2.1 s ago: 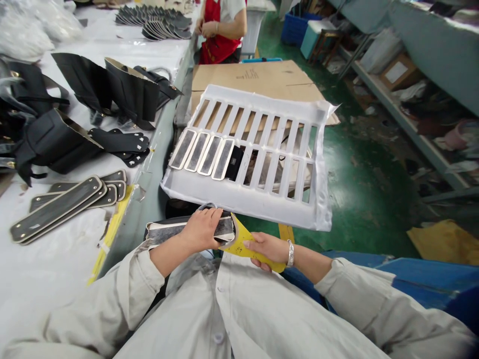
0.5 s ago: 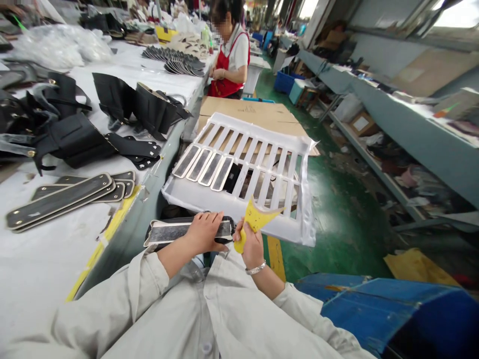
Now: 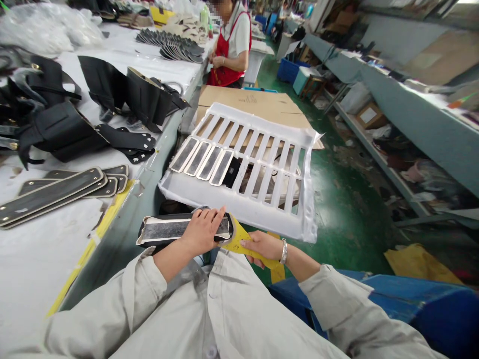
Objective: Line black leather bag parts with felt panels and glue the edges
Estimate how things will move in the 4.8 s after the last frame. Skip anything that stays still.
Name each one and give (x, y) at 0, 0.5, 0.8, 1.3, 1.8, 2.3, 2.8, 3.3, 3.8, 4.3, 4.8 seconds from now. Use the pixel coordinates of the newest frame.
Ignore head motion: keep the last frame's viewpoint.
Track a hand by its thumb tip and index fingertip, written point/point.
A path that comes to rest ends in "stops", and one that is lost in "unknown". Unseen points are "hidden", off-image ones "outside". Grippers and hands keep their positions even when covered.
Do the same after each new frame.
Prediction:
yellow plastic scraper: (244, 242) (243, 239) (238, 240) (234, 240) (232, 231) (232, 232) (249, 216) (250, 220) (256, 218) (253, 214) (252, 219)
left hand: (219, 237)/(224, 207) (216, 236)/(227, 205) (216, 235)/(229, 208) (219, 252)/(224, 211) (215, 242)/(220, 207) (212, 254)/(224, 246) (220, 252)/(225, 237) stops
right hand: (241, 243)/(249, 256) (239, 239)/(251, 253) (234, 239)/(243, 253) (227, 237)/(233, 252) (224, 231)/(236, 245) (226, 232)/(240, 244) (241, 217)/(240, 222) (240, 215)/(240, 218) (254, 208)/(249, 211) (249, 205)/(243, 208) (244, 211)/(239, 213)

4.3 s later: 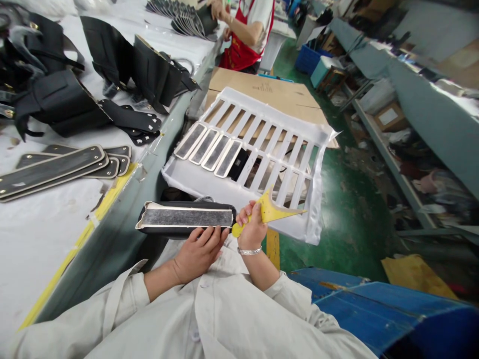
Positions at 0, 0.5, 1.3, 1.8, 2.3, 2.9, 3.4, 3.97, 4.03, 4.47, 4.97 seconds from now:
yellow plastic scraper: (262, 211) (261, 217) (256, 206) (262, 211) (244, 202) (263, 225) (264, 224) (261, 219) (261, 219) (257, 212) (234, 195)
left hand: (221, 251)/(228, 233) (220, 250)/(227, 234) (223, 250)/(232, 235) (222, 251)/(231, 236) (224, 248)/(231, 236) (225, 248)/(228, 235) (224, 235)/(226, 231) stops
right hand: (258, 201)/(250, 204) (253, 207)/(247, 209) (251, 199)/(243, 202) (260, 205)/(251, 207) (239, 196)/(234, 201) (255, 218)/(247, 218) (259, 215)/(250, 216) (257, 208)/(248, 210) (258, 208)/(249, 211) (253, 202)/(246, 206) (223, 196)/(226, 202)

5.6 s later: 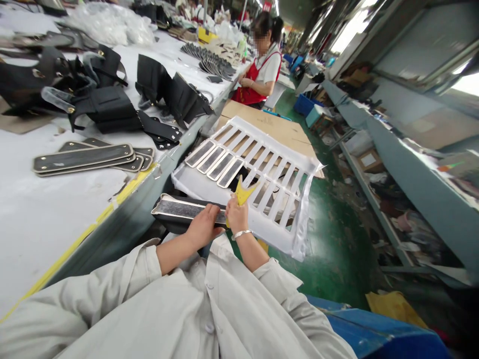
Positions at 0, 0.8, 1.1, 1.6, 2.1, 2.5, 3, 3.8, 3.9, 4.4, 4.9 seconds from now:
yellow plastic scraper: (247, 207) (260, 219) (244, 200) (216, 199) (182, 193) (174, 192) (176, 195) (185, 200) (186, 199) (190, 200) (206, 198)
black leather bag with grey base panel: (190, 212) (192, 215) (191, 213) (195, 217) (199, 219) (202, 220) (203, 221) (204, 219) (204, 219) (205, 221) (200, 218)
left hand: (219, 226)/(220, 217) (223, 233)/(227, 211) (226, 231)/(230, 214) (144, 189)/(153, 189) (141, 185)/(166, 188) (151, 188)/(161, 192) (153, 191)/(166, 193) (158, 191)/(170, 191) (160, 193)/(170, 192) (163, 195)/(173, 193) (159, 191)/(170, 194)

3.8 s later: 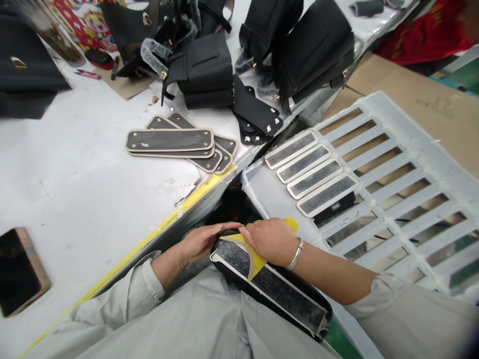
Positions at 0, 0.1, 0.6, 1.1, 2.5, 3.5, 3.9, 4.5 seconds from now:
yellow plastic scraper: (256, 249) (259, 249) (264, 254) (299, 293) (232, 209) (235, 206) (226, 210) (218, 214)
black leather bag with grey base panel: (271, 284) (271, 284) (271, 286) (267, 280) (249, 264) (247, 267) (244, 273) (244, 273)
left hand: (225, 227)/(240, 225) (227, 232)/(240, 226) (230, 236)/(243, 231) (228, 235)/(238, 233) (224, 243)/(238, 235) (220, 240)/(239, 226) (204, 204)/(233, 192) (187, 204)/(218, 197)
right hand: (240, 232)/(249, 235) (242, 232)/(252, 237) (251, 236)/(260, 239) (292, 273)/(293, 286) (218, 208)/(218, 208) (216, 197)/(218, 202) (203, 210)/(206, 204) (199, 210)/(203, 222)

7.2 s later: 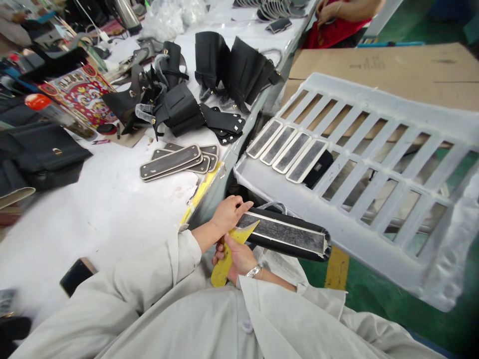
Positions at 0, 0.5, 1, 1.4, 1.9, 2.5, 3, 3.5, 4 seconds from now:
yellow plastic scraper: (229, 250) (244, 248) (240, 209) (222, 210) (229, 185) (219, 196) (427, 257) (400, 267) (380, 242)
black leather bag with grey base panel: (283, 233) (276, 232) (278, 231) (271, 227) (272, 227) (273, 227) (269, 229) (260, 227) (258, 225)
left hand: (251, 201)/(242, 212) (220, 202)/(236, 203) (223, 227)/(226, 205) (222, 225)/(227, 206) (221, 217)/(226, 205) (224, 219)/(228, 210) (255, 237)/(257, 209) (317, 259)/(318, 223) (315, 262)/(319, 224)
right hand: (222, 230)/(222, 242) (232, 233)/(229, 245) (224, 199)/(226, 205) (211, 204)/(211, 208) (218, 178)/(219, 186) (208, 196)/(207, 200) (418, 236)/(387, 238) (387, 250)/(359, 247) (381, 229)/(357, 231)

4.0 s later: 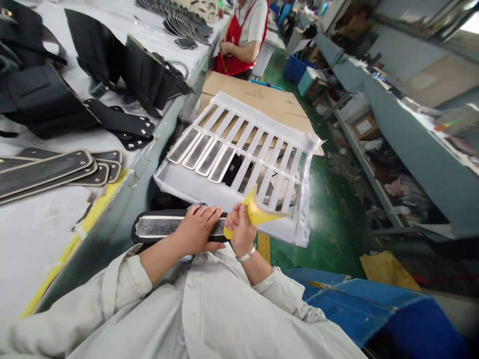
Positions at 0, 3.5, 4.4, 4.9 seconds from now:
yellow plastic scraper: (251, 213) (239, 229) (238, 215) (259, 204)
right hand: (249, 204)/(240, 209) (228, 218)/(223, 221) (229, 210)/(225, 214) (252, 195)/(246, 202)

